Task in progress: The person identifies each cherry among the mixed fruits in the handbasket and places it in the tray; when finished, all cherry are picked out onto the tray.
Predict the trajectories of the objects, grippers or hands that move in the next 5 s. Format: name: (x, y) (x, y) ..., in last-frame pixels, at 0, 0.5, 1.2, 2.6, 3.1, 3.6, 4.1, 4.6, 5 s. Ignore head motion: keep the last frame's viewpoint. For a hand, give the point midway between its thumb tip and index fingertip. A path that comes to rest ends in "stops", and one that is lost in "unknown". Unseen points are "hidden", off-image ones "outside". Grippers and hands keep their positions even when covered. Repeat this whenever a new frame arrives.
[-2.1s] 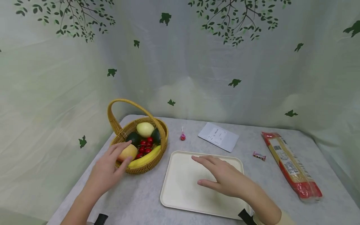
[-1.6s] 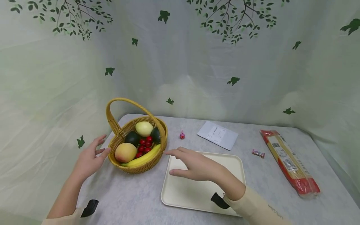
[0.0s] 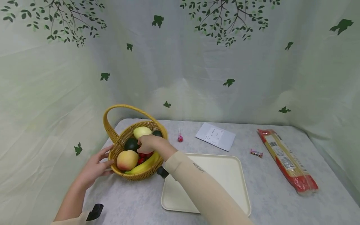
dark red cherry: hidden hidden hidden hidden (137, 156) (157, 156) (173, 155) (183, 160) (180, 162)
right hand: (133, 149) (135, 152) (136, 151) (132, 151) (132, 160) (148, 161) (166, 158) (175, 163) (173, 165)

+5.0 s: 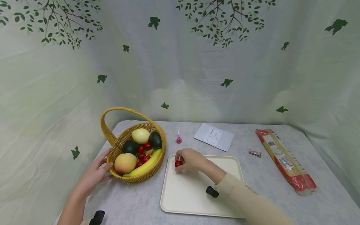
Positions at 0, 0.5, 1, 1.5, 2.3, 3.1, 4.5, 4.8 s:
right hand: (171, 166) (170, 166) (169, 165) (160, 161) (130, 159) (131, 158) (135, 158) (131, 156)

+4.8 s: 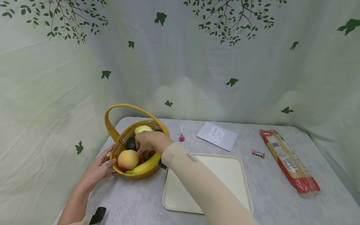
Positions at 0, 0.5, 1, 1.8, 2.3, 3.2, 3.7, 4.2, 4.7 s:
dark red cherry: hidden (139, 154) (140, 158) (170, 157) (184, 154) (196, 155) (192, 159) stops
right hand: (134, 153) (133, 157) (135, 162) (164, 161) (178, 157) (188, 159) (185, 162) (183, 165) (182, 164)

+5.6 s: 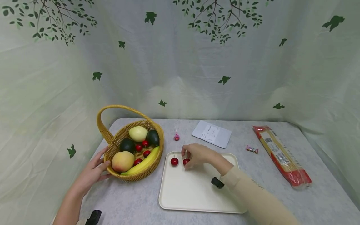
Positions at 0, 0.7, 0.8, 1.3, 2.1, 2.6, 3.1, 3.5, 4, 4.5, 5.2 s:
right hand: (179, 162) (181, 162) (181, 162) (182, 161) (178, 161) (167, 159) (139, 162) (133, 157) (139, 156) (134, 154) (133, 158)

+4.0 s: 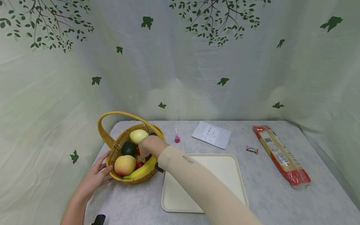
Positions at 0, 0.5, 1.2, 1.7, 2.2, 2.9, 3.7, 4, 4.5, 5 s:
bright red cherry: hidden hidden hidden hidden hidden (132, 164) (168, 161) (183, 158) (193, 158) (195, 163)
right hand: (140, 160) (135, 158) (134, 162) (136, 161) (130, 159) (125, 167) (162, 164) (175, 160) (187, 160) (189, 163)

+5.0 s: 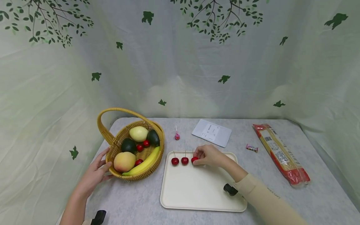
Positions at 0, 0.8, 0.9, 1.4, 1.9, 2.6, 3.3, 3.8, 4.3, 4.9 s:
right hand: (189, 161) (190, 161) (191, 161) (191, 162) (190, 162) (188, 156) (145, 162) (129, 162) (128, 162) (133, 164)

